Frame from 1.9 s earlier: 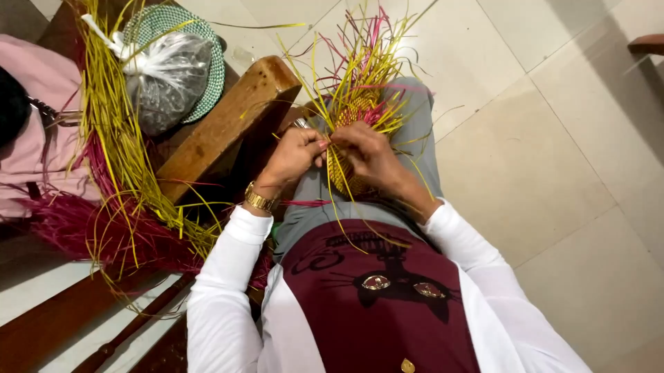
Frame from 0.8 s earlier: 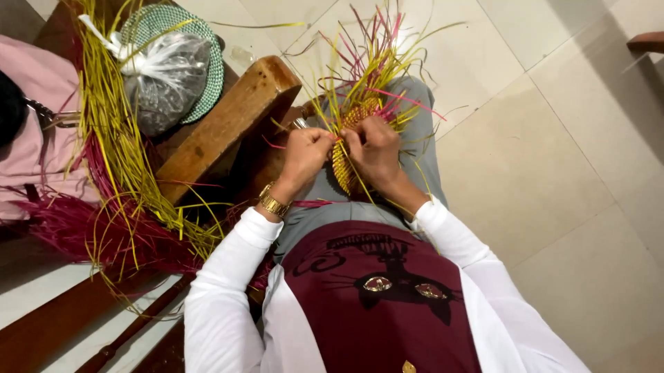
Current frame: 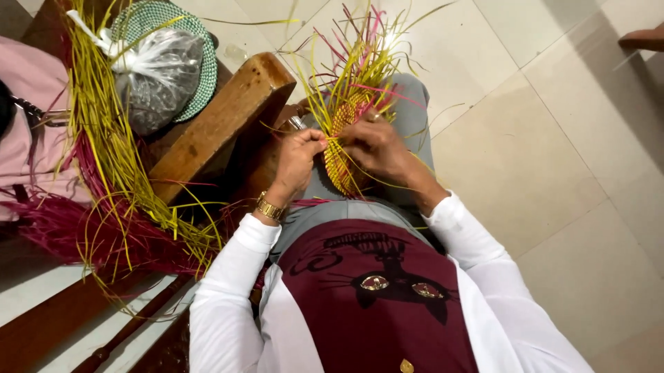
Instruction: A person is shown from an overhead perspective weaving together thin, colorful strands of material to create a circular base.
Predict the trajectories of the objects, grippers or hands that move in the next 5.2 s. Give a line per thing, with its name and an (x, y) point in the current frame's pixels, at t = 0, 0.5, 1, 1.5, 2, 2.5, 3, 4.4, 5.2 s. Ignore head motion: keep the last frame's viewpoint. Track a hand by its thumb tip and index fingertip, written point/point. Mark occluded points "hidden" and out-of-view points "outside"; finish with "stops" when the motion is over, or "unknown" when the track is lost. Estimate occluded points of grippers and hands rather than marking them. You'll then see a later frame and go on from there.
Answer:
right hand: (340, 149)/(340, 139) (338, 151)/(331, 152) (333, 137)/(339, 133) (337, 123)/(333, 127) (334, 146)/(334, 139) (337, 144)/(328, 138) (306, 175)/(304, 176) (343, 124)/(352, 134) (355, 135)/(353, 129)

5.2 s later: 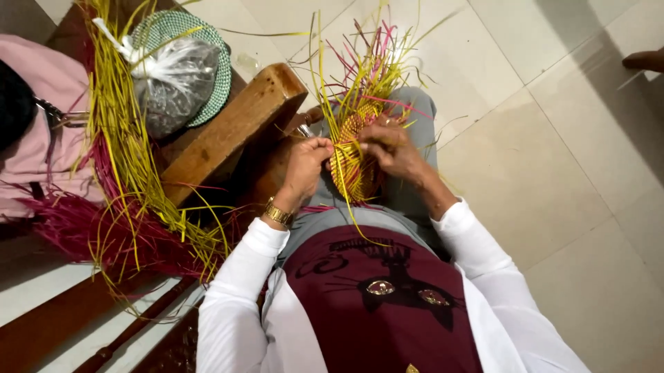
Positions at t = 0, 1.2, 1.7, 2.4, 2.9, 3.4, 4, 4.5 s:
right hand: (361, 145)/(359, 139) (340, 160)/(342, 139) (332, 147)/(333, 139) (337, 147)/(343, 153) (340, 151)/(340, 146) (362, 135)/(357, 133) (343, 158)/(336, 139) (341, 145)/(336, 138)

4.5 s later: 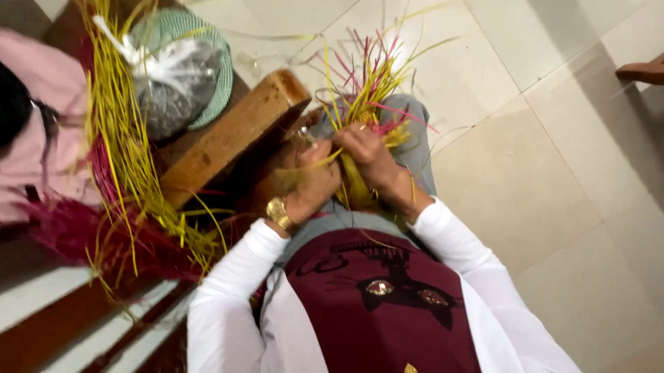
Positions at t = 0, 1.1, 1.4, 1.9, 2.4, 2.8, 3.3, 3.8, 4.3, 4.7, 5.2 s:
left hand: (331, 160)/(340, 147) (337, 157)/(336, 153) (339, 156)/(338, 156) (336, 142)/(342, 146) (334, 164)/(332, 157) (332, 164)/(332, 155) (327, 159)/(331, 163) (330, 161)/(330, 166) (325, 155)/(332, 161) (336, 163)/(339, 164) (328, 164)/(333, 167)
right hand: (336, 144)/(331, 138) (337, 142)/(336, 142) (340, 152)/(339, 146) (342, 164)/(337, 162) (337, 174)/(337, 161) (340, 168)/(337, 162) (344, 170)/(338, 164) (338, 170)/(337, 171) (334, 159)/(336, 160) (339, 156)/(341, 155) (347, 160)/(346, 156)

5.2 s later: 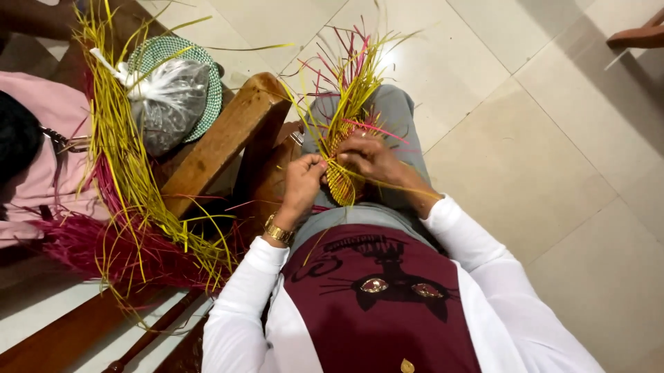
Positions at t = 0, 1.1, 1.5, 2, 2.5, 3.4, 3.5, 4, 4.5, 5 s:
yellow and pink woven straw base: (349, 159) (350, 160) (351, 157) (351, 158) (352, 159) (351, 159) (351, 160) (348, 157) (342, 147) (348, 144)
left hand: (323, 164)/(328, 166) (325, 166)/(334, 166) (332, 161)/(334, 161) (324, 161)/(331, 161) (328, 156)/(333, 155) (330, 168)/(338, 160) (326, 163)/(333, 157) (322, 157)/(326, 162) (312, 146)/(316, 156) (321, 141)/(327, 145)
right hand: (340, 158)/(338, 154) (334, 162)/(330, 152) (334, 154)/(326, 152) (338, 165)/(331, 162) (326, 145)/(327, 140) (340, 163)/(336, 163) (339, 163)/(333, 163) (338, 169)/(332, 158) (331, 168)/(321, 162) (336, 141)/(346, 145)

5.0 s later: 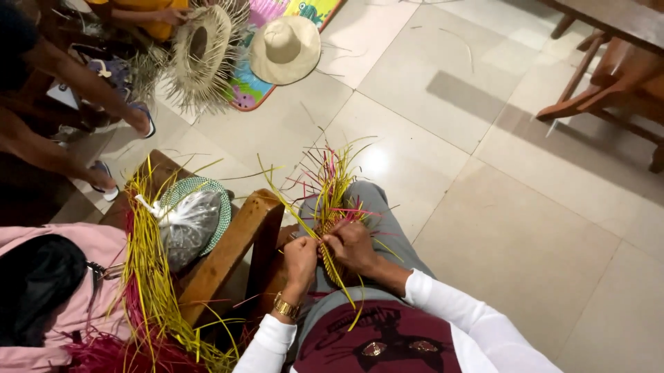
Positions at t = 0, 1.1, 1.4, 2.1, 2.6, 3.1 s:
right hand: (323, 237)/(332, 239) (327, 240)/(326, 239) (325, 251)/(320, 244) (323, 242)/(316, 240) (323, 244)/(316, 242) (325, 241)/(321, 238)

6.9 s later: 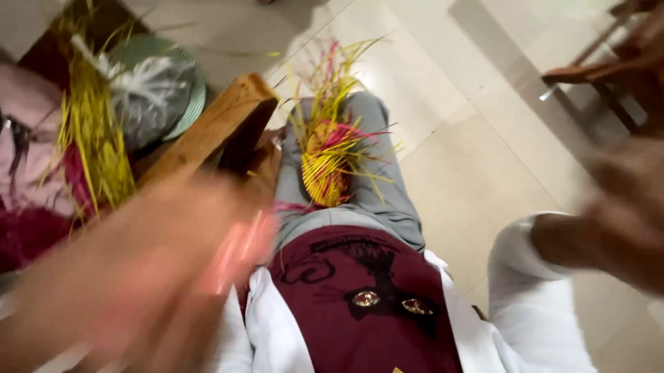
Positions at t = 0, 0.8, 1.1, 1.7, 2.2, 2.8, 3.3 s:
yellow and pink woven straw base: (329, 164) (318, 161) (322, 161) (317, 144) (315, 158) (314, 158) (320, 157)
left hand: (234, 212)/(218, 204) (305, 162)/(304, 156) (308, 155)/(308, 155) (315, 158)/(311, 151) (301, 150)/(295, 152) (299, 156)/(299, 141) (302, 157)/(295, 162)

